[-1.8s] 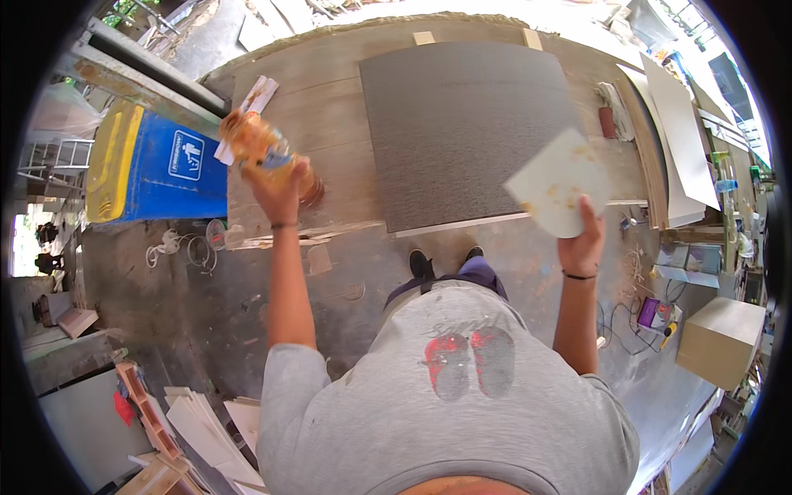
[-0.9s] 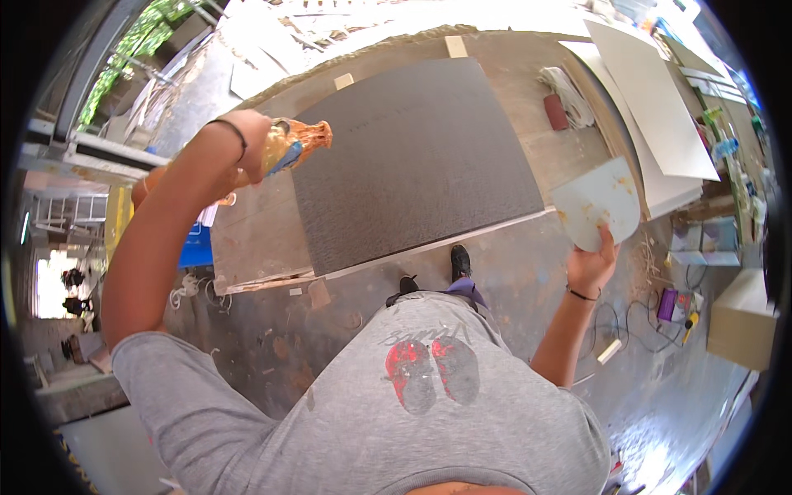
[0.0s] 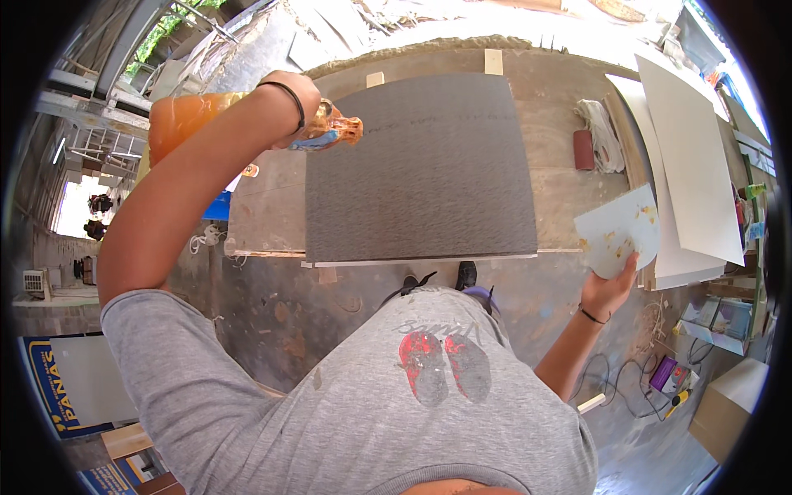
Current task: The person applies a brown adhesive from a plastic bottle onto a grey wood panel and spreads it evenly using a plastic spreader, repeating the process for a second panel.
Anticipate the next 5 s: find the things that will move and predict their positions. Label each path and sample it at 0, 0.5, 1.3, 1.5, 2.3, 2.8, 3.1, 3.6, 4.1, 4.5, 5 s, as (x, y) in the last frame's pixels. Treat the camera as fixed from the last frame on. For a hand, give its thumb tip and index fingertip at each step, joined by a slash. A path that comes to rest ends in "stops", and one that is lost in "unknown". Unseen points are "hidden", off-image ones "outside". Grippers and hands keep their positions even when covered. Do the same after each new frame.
plastic bottle of brown adhesive: (229, 118) (275, 125) (226, 173) (223, 192) (226, 220) stops
white plastic spreader: (618, 231) (614, 214) (368, 139) (431, 142) (483, 183) (487, 188) (485, 190) (483, 175) (464, 157) (435, 157) (385, 161)
left hand: (267, 136)/(277, 120) (270, 128)/(283, 92) (258, 179)/(224, 145) (248, 192)/(218, 174) (250, 215)/(235, 217) (326, 189)/(318, 199) (322, 189)/(319, 201) (330, 187)/(318, 202) (340, 186)/(317, 200) (343, 184)/(318, 197) (339, 188)/(322, 193)
right hand: (636, 255)/(635, 237) (632, 233)/(631, 217) (397, 145)/(378, 127) (446, 153)/(445, 133) (499, 187)/(499, 174) (503, 189)/(501, 174) (501, 191)/(499, 178) (501, 177)/(504, 160) (489, 147)/(471, 131) (448, 140)/(437, 137) (390, 145)/(377, 138)

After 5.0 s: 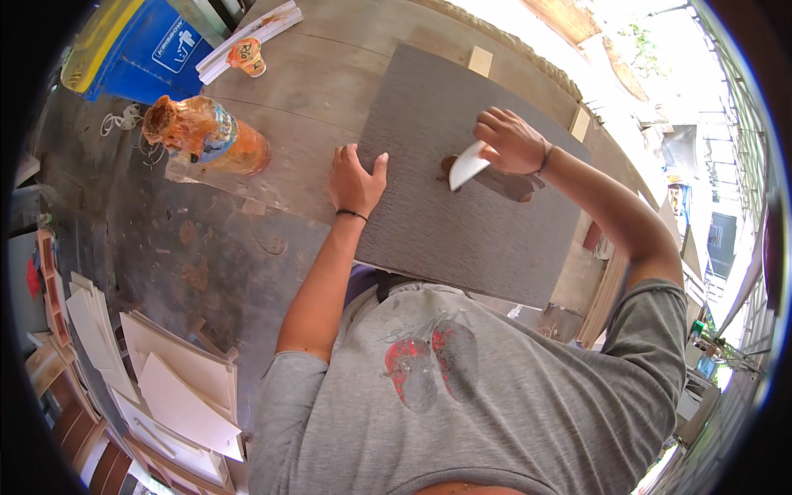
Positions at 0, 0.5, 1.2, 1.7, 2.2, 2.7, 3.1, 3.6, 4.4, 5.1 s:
white plastic spreader: (468, 165) (356, 55) (403, 52) (475, 132) (451, 119) (492, 143) (512, 49) (511, 130) (535, 192) (527, 207)
thin grey wood panel: (470, 176) (465, 183) (467, 176) (476, 180) (475, 181) (474, 183) (467, 183) (472, 186) (478, 185) (483, 186)
left hand: (386, 156)/(353, 146) (383, 157)/(358, 148) (385, 162)/(358, 151) (381, 161)/(352, 151) (382, 163)/(352, 153) (377, 162)/(348, 151) (369, 158)/(340, 150) (366, 161)/(335, 155) (363, 155)/(340, 146) unknown
right hand: (482, 152)/(475, 136) (373, 53)/(368, 26) (417, 48)/(415, 26) (487, 132)/(492, 103) (468, 118)/(478, 103) (513, 144)/(520, 131) (521, 55)/(534, 46) (524, 130)/(533, 116) (541, 199)/(557, 184) (538, 211)/(546, 198)

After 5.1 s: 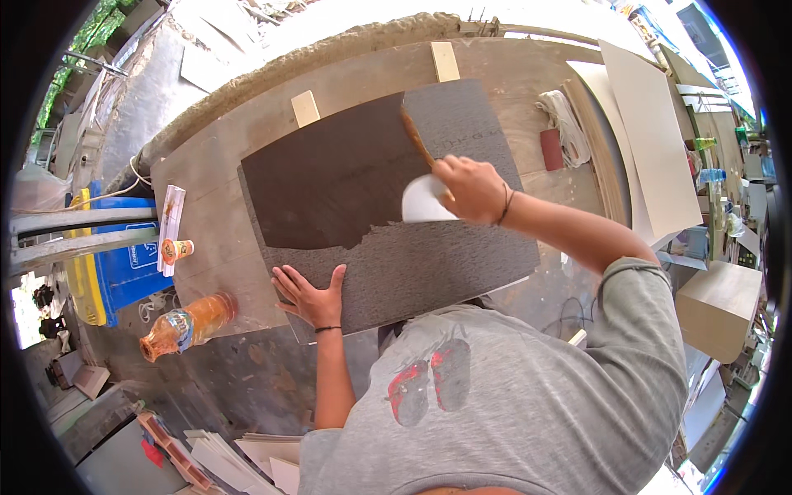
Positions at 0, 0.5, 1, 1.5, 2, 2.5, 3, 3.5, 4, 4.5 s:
white plastic spreader: (428, 200) (414, 39) (433, 122) (507, 58) (443, 199) (539, 100) (521, 151) (410, 173) (460, 186) (475, 191)
thin grey wood panel: (388, 205) (390, 205) (394, 205) (395, 205) (393, 204) (390, 207) (388, 211) (385, 215) (374, 217) (367, 224)
right hand: (444, 195)/(442, 176) (422, 40)/(435, 18) (447, 116)/(451, 96) (515, 57)/(535, 47) (452, 203)/(470, 177) (537, 95)/(556, 88) (533, 149)/(548, 138) (421, 170)/(440, 126) (497, 195)/(502, 173) (484, 198)/(475, 175)

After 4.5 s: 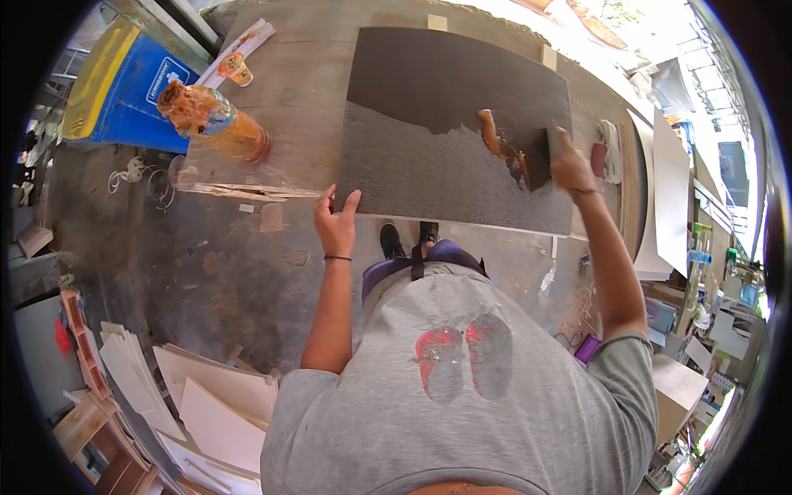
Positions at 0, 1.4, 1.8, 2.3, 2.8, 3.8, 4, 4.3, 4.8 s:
white plastic spreader: (551, 148) (413, 123) (323, 194) (437, 141) (431, 132) (397, 258) (490, 150) (502, 128) (459, 232)
thin grey wood panel: (458, 130) (447, 130) (448, 128) (452, 121) (446, 137) (450, 144) (462, 145) stops
left hand: (358, 192)/(332, 188) (389, 212)/(376, 215) (449, 218)/(448, 216) (443, 211)/(450, 227) (451, 213)/(455, 226) (486, 215)/(482, 216) (488, 213)/(491, 223) (483, 215)/(486, 223) (400, 220)/(407, 220)
right hand: (557, 156)/(555, 138) (425, 146)/(416, 122) (349, 215)/(326, 199) (451, 171)/(429, 146) (452, 153)/(433, 129) (454, 241)/(418, 233) (515, 180)/(491, 164) (523, 149)/(501, 129) (488, 239)/(462, 236)

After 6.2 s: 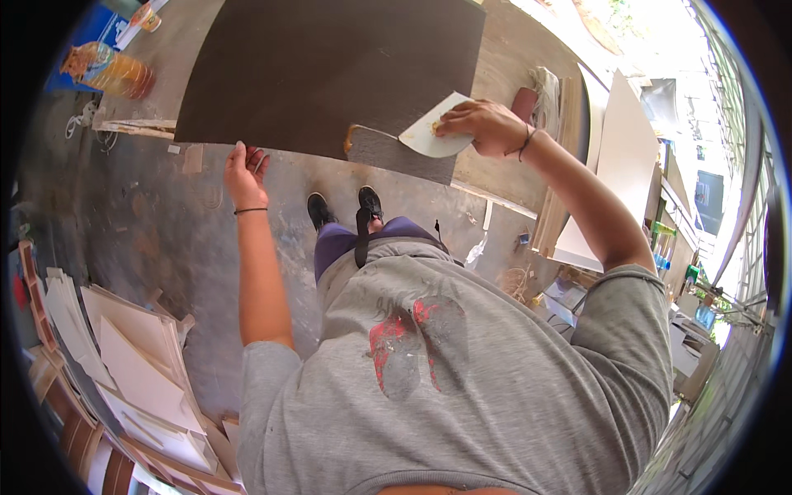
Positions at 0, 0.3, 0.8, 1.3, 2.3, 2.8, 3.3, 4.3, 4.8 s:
white plastic spreader: (438, 129) (468, 165) (381, 152) (360, 115) (296, 86) (423, 149) (440, 212) (621, 156) (560, 78)
thin grey wood panel: (337, 74) (348, 62) (325, 66) (300, 79) (314, 72) (318, 78) (337, 66) (326, 38) (116, 214)
left hand: (239, 143)/(243, 146) (238, 140)/(242, 142) (243, 140)/(247, 142) (247, 139)/(252, 142) (247, 138)/(252, 139) (244, 141)/(250, 142) (237, 138)/(247, 138) (144, 129)/(174, 75) (158, 482)/(110, 438)
right hand: (477, 135)/(440, 131) (505, 173)/(472, 166) (426, 155)/(401, 138) (393, 129)/(361, 119) (338, 83)/(300, 83) (456, 165)/(424, 152) (481, 229)/(450, 210) (619, 186)/(624, 149) (574, 112)/(563, 70)

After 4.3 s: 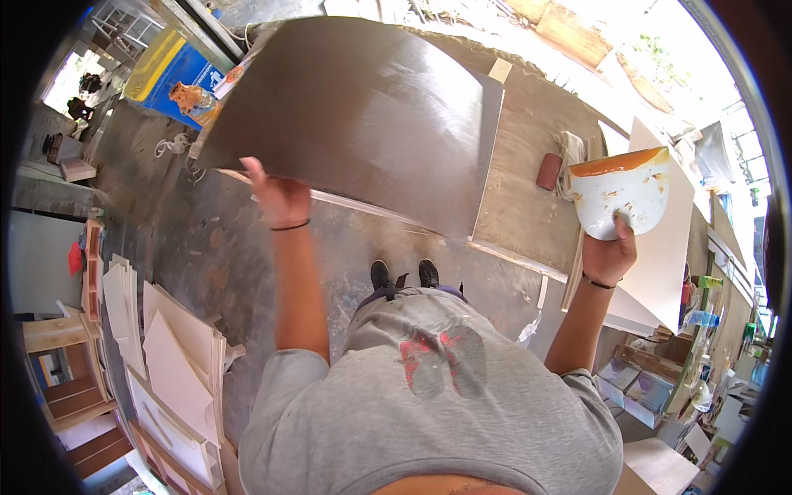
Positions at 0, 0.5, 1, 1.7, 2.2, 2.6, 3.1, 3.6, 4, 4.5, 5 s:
white plastic spreader: (620, 192) (550, 132) (378, 128) (379, 78) (400, 79) (411, 89) (339, 128) (429, 117) (442, 153) (439, 159) (406, 113)
thin grey wood panel: (359, 121) (207, 216) (189, 396) (148, 393) (142, 369) (159, 363) (165, 353) (151, 323) stops
left hand: (241, 164)/(264, 134) (151, 407)/(132, 355) (223, 487)/(208, 468) (181, 456)/(174, 443) (179, 417)/(175, 411) (195, 398)/(193, 390) (191, 365)/(205, 361) (292, 188)/(293, 171) (365, 152)/(374, 128) (381, 110)/(391, 94) (309, 135)/(290, 127)
right hand: (620, 221)/(625, 185) (564, 159)/(555, 125) (401, 139)/(391, 114) (384, 93)/(390, 77) (396, 86)/(402, 70) (412, 109)/(421, 92) (330, 152)/(361, 119) (435, 131)/(441, 114) (448, 165)/(452, 147) (448, 169)/(449, 154) (414, 120)/(419, 110)

